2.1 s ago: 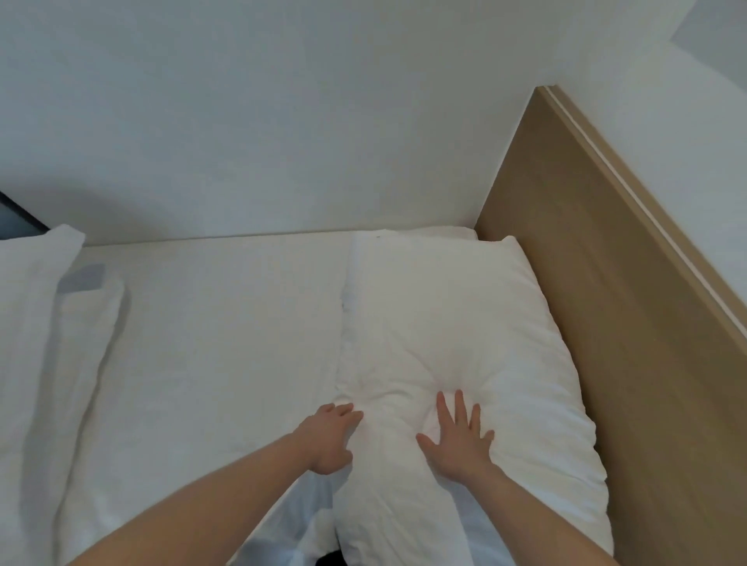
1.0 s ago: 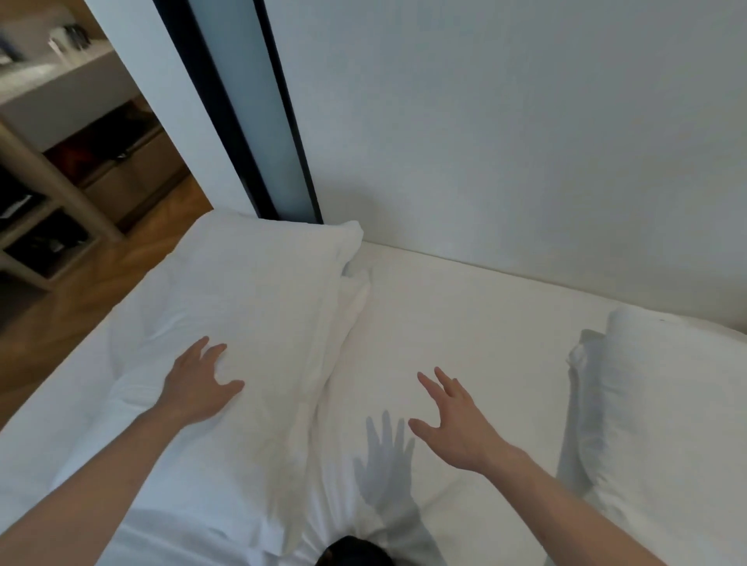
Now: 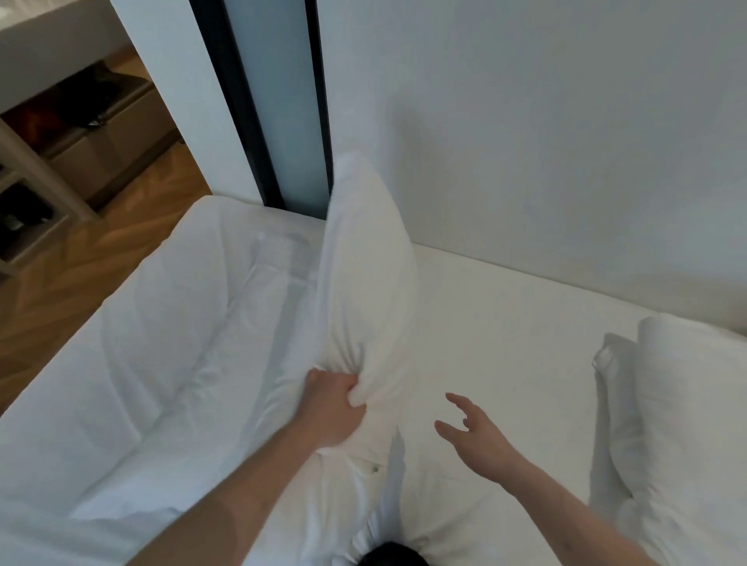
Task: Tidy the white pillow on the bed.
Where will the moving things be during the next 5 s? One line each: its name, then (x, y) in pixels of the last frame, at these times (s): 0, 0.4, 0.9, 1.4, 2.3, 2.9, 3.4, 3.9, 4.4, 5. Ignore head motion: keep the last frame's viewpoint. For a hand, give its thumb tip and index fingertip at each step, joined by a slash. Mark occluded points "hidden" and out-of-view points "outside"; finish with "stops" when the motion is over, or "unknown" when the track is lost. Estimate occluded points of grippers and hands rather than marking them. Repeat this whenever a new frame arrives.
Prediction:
white pillow: (356, 368) (385, 388) (422, 389) (569, 409) outside outside outside outside outside outside
left hand: (364, 404)/(355, 406) (389, 413)/(350, 356) (405, 409)/(410, 394) (547, 435)/(566, 392) outside outside outside outside outside outside
right hand: (438, 422)/(446, 394) (470, 437)/(472, 413) (511, 450)/(516, 426) (638, 471)/(621, 475) outside outside outside outside outside outside

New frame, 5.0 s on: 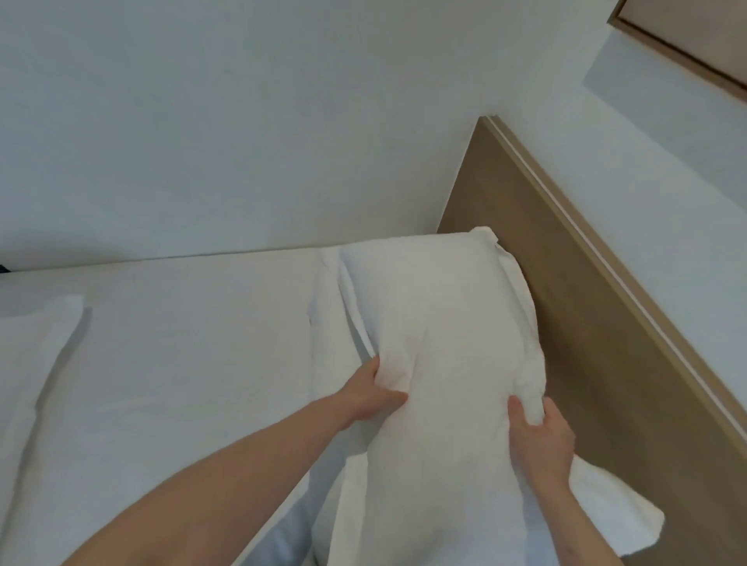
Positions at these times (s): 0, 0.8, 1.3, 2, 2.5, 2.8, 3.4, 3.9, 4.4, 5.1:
white pillow: (455, 403) (400, 343) stops
white pillow: (21, 391) (21, 391) outside outside outside outside outside (52, 386) (415, 347) (506, 350)
left hand: (408, 395)/(395, 360) outside outside outside outside outside outside outside (317, 252)/(303, 232) (459, 358)/(436, 339)
right hand: (515, 398)/(519, 407) (114, 438)/(121, 390) outside outside outside outside (41, 410)/(63, 364) (236, 387)/(227, 335) (644, 382)/(647, 311) (516, 346)/(540, 315)

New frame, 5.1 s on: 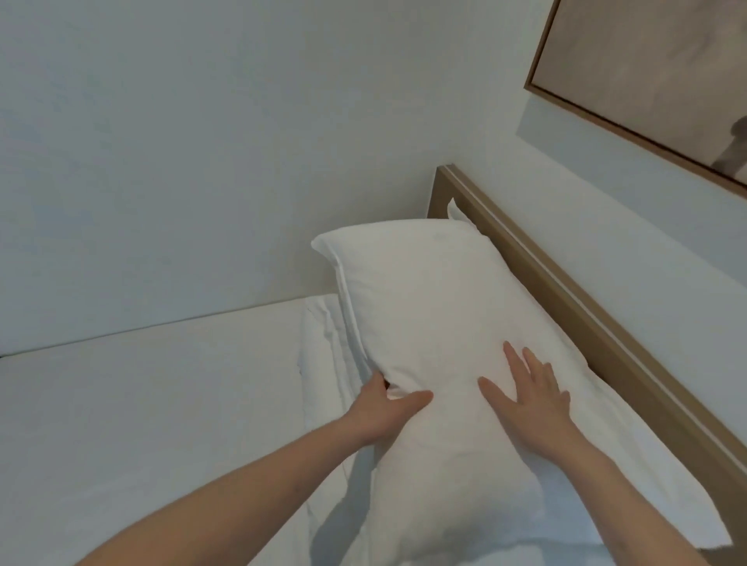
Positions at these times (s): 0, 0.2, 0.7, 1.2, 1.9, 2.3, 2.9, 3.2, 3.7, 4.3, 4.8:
white pillow: (479, 385) (472, 381) (458, 385) (465, 383) (458, 367) (443, 366) (442, 376) stops
left hand: (433, 398)/(413, 381) (453, 412)/(424, 385) (439, 432)/(404, 405) (457, 345)/(430, 280) (448, 338)/(420, 277) (439, 335)/(411, 282) (383, 416)/(399, 394) (256, 436)/(270, 403) (11, 545)/(29, 495) (75, 532)/(117, 475) (231, 498)/(255, 451)
right hand: (487, 380)/(507, 347) (506, 395)/(527, 365) (485, 413)/(513, 389) (489, 419)/(521, 398) (480, 405)/(500, 387) (472, 390)/(491, 376) (467, 403)/(475, 365) (381, 448)/(394, 407) (203, 468)/(215, 412) (381, 506)/(441, 519) (479, 462)/(495, 458)

